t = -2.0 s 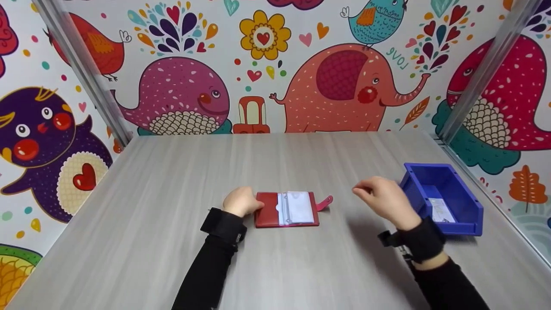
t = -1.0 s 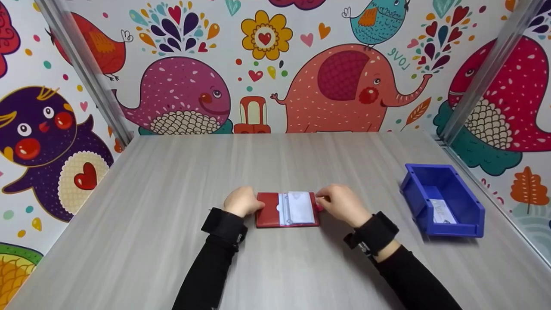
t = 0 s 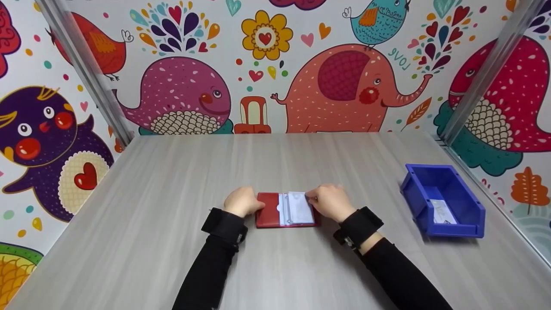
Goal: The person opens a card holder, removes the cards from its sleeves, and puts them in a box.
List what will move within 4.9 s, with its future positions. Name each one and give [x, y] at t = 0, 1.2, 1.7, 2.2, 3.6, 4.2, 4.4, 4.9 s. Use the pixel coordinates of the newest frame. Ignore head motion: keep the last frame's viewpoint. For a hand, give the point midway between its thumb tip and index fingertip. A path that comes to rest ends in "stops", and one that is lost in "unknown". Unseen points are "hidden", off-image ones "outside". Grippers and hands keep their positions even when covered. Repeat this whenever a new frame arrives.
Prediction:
left hand: [258, 210] [258, 210] [258, 208] [280, 201] [293, 215] [289, 213] [286, 210] [272, 206]
right hand: [307, 201] [306, 210] [304, 212] [304, 212] [304, 212] [305, 210] [308, 204] [309, 203]

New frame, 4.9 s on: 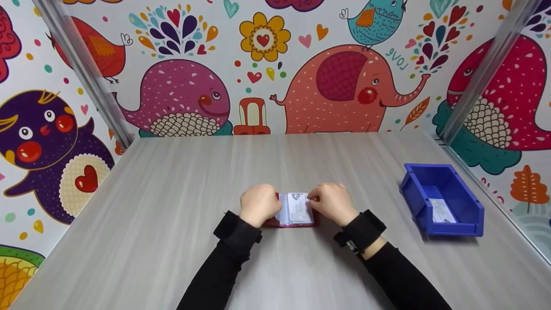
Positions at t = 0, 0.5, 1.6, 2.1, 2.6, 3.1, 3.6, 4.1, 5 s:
left hand: [272, 207] [265, 208] [262, 212] [264, 212] [277, 208] [280, 210] [282, 214] [282, 214] [285, 211]

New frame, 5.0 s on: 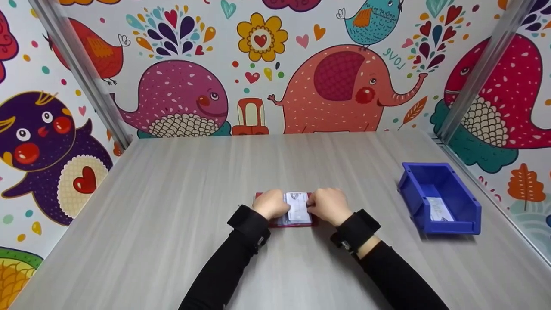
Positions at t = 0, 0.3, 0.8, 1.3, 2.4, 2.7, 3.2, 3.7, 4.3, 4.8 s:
white printed card: [297, 207] [296, 206] [297, 206] [296, 206] [287, 204] [283, 204] [279, 199] [283, 196] [292, 196] [296, 197]
left hand: [284, 210] [285, 210] [285, 211] [282, 210] [273, 209] [268, 208] [265, 204] [268, 203] [275, 202] [279, 204]

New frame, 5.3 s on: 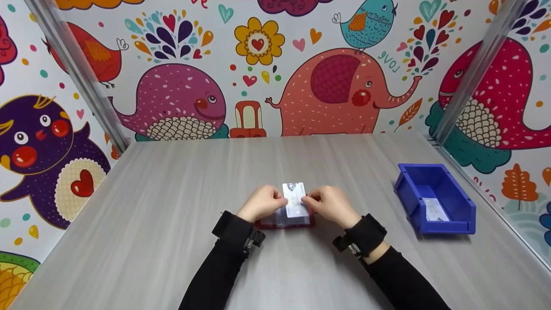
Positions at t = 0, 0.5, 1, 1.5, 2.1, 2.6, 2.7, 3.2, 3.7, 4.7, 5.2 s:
white printed card: [295, 200] [298, 199] [310, 195] [335, 190] [369, 184] [394, 182] [398, 182] [423, 185] [434, 187] [434, 208] [434, 208]
left hand: [280, 208] [282, 208] [275, 203] [259, 205] [254, 209] stops
right hand: [304, 207] [308, 206] [321, 201] [346, 195] [379, 189] [403, 188] [408, 189] [434, 190] [446, 193] [443, 191] [433, 188]

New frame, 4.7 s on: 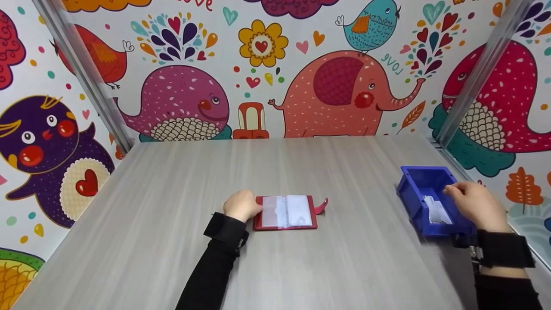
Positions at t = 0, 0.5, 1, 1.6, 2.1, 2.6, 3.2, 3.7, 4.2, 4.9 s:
right hand: [446, 194] [436, 190] [411, 188] [375, 190] [344, 195] [322, 199] [310, 203] [307, 206] [307, 208] [309, 214]

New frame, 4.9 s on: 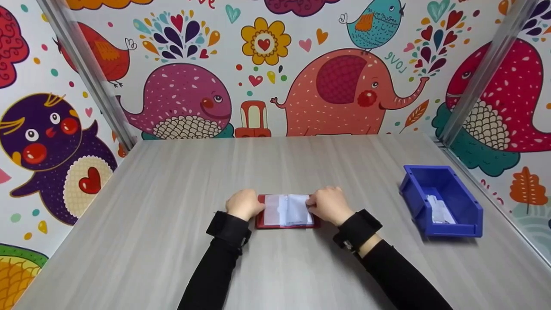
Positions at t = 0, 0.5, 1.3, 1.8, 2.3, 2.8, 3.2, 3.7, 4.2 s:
left hand: [258, 211] [258, 210] [271, 205] [284, 209] [296, 215] [298, 220] [297, 221] [294, 220] [293, 219]

